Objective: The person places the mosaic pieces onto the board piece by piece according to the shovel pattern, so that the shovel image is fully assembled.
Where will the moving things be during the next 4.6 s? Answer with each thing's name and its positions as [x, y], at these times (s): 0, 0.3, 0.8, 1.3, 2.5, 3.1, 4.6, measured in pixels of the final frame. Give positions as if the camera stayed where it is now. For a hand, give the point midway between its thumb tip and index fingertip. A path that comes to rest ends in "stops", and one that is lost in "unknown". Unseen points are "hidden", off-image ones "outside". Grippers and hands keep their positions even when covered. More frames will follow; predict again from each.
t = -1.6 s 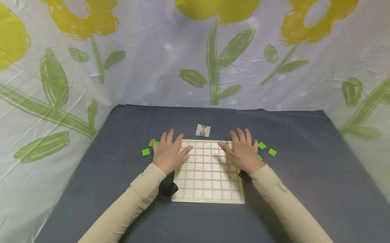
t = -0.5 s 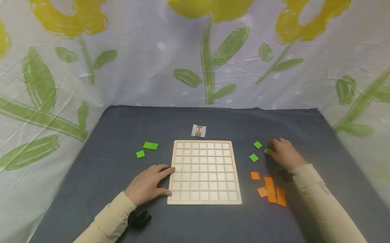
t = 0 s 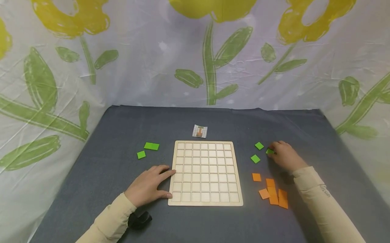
green square tile: [269, 152] [269, 152] [265, 144] [247, 139] [218, 138] [205, 141] [195, 145]
right hand: [262, 151] [263, 151] [257, 145] [241, 140] [212, 141] [200, 145] [189, 148]

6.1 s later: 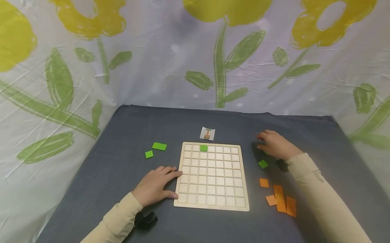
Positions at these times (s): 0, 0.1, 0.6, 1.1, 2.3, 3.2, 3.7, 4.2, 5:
green square tile: [267, 151] [267, 151] [266, 150] [267, 150] [262, 146] [248, 142] [241, 141] [231, 142] [218, 144]
right hand: [251, 143] [254, 144] [259, 150] [259, 150] [255, 147] [242, 143] [235, 143] [225, 144] [212, 146]

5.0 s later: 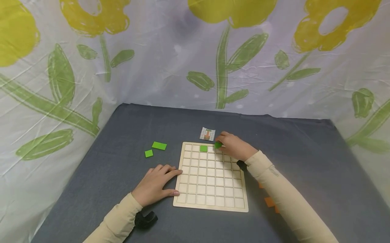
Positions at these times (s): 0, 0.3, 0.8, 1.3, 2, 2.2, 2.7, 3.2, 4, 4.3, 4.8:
green square tile: [218, 144] [214, 146] [211, 148] stops
green square tile: [262, 166] [262, 166] [262, 166] [262, 166] [262, 166] [262, 166] [262, 166] [262, 164] [259, 162] [257, 160] [250, 155]
right hand: [212, 147] [208, 148] [205, 150] [206, 149] [207, 149] [215, 147] [247, 152] [255, 164] [252, 162] [251, 160] [244, 156]

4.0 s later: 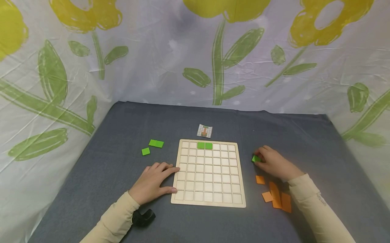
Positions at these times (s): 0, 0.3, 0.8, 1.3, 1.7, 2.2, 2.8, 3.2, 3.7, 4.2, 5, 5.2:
green square tile: [256, 159] [254, 156] [247, 151] [241, 146] [232, 144] [224, 143] [218, 144] stops
right hand: [249, 159] [247, 156] [241, 152] [233, 148] [225, 146] [218, 145] [211, 146] [209, 147] [210, 147] [210, 146] [266, 172] [276, 186]

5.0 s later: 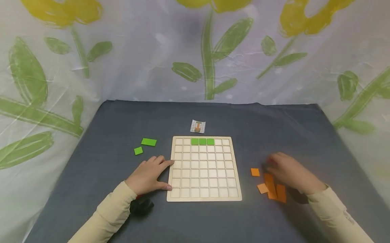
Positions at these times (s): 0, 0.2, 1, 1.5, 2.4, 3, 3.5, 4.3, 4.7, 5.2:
orange square tile: [281, 189] [281, 189] [278, 185] [278, 183] [265, 163] [244, 152] [220, 147] [205, 149] stops
right hand: [260, 165] [270, 178] [271, 185] [269, 183] [258, 164] [238, 155] [214, 150] [200, 150] [198, 151] [197, 152]

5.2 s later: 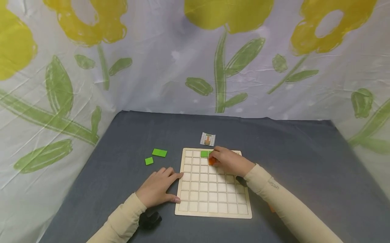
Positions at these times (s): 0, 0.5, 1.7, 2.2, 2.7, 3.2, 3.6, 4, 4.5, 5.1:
orange square tile: [265, 187] [265, 187] [265, 187] [265, 187] [264, 184] [261, 171] [250, 166] [232, 160] [219, 163] [214, 168]
right hand: [207, 163] [223, 163] [258, 187] [259, 189] [257, 185] [254, 174] [243, 168] [229, 163] [217, 167] [211, 171]

